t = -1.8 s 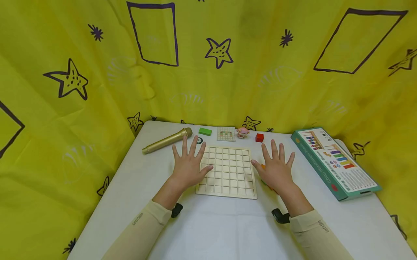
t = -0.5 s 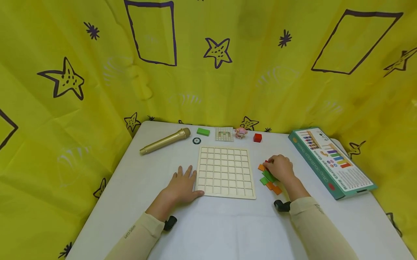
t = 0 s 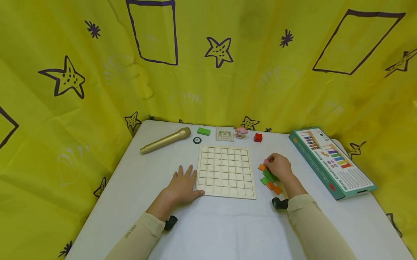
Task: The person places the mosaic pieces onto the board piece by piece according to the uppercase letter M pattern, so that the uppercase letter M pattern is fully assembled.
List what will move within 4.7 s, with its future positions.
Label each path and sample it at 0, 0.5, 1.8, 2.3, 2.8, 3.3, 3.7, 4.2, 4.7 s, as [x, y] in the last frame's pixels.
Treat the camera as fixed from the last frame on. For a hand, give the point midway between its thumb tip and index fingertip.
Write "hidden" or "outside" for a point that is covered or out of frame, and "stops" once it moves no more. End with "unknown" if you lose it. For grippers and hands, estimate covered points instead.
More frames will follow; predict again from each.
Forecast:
red quarter-circle mosaic piece: [266, 161] [263, 161] [231, 152] [218, 156] [212, 160] stops
right hand: [269, 163] [266, 161] [235, 151] [221, 155] [214, 159] [213, 161] [213, 161] [214, 161] [220, 159]

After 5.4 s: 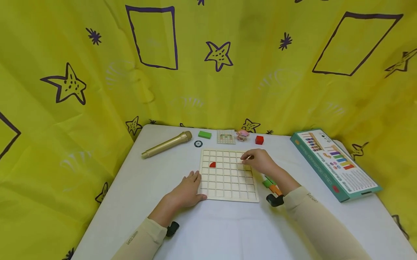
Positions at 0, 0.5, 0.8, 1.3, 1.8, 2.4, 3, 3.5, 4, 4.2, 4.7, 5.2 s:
green square mosaic piece: [283, 181] [283, 181] [283, 181] [283, 181] [282, 179] [283, 179] [282, 178] [271, 169] [261, 164] [256, 162] [246, 161] [238, 160]
right hand: [245, 162] [261, 165] [270, 170] [282, 176] [285, 180] [285, 181] [286, 179] [275, 169] [264, 163] [259, 161] [249, 160] [240, 159]

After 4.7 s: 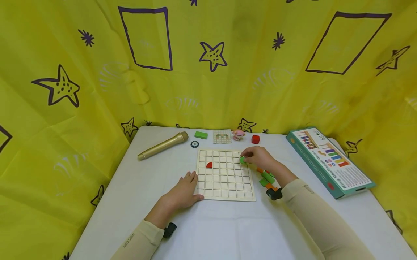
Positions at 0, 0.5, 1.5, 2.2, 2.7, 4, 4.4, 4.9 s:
green square mosaic piece: [242, 160] [234, 159] [220, 163] [216, 165] stops
right hand: [245, 159] [237, 158] [223, 161] [219, 164] [219, 164] [233, 164] [245, 168] [260, 174]

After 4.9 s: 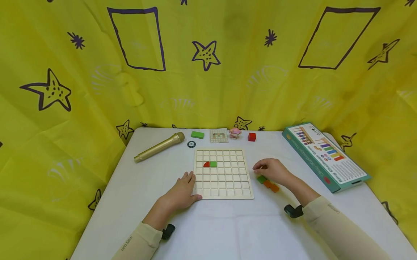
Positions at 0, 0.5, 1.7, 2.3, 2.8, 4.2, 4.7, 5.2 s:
orange square mosaic piece: [274, 188] [274, 188] [274, 187] [275, 187] [275, 185] [252, 164] [244, 162] [237, 162]
right hand: [257, 171] [269, 178] [277, 189] [277, 189] [279, 185] [255, 163] [246, 161] [240, 160]

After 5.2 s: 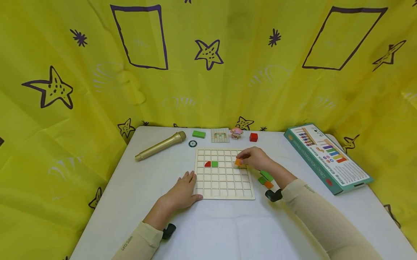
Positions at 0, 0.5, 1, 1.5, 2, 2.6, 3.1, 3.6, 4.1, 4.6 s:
orange square mosaic piece: [238, 162] [232, 161] [226, 163] [222, 163] stops
right hand: [241, 161] [235, 160] [229, 161] [226, 162] [225, 163] [224, 163] [226, 163] [236, 161] [248, 163] [258, 165]

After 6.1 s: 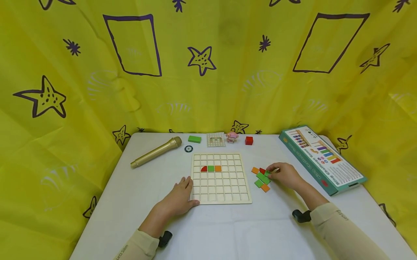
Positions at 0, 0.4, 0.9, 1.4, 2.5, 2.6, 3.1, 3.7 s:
green square mosaic piece: [267, 173] [267, 174] [268, 174] [268, 174] [261, 165] [259, 164] [252, 160] [242, 159]
right hand: [270, 174] [271, 174] [271, 175] [271, 175] [264, 165] [263, 164] [256, 160] [246, 159]

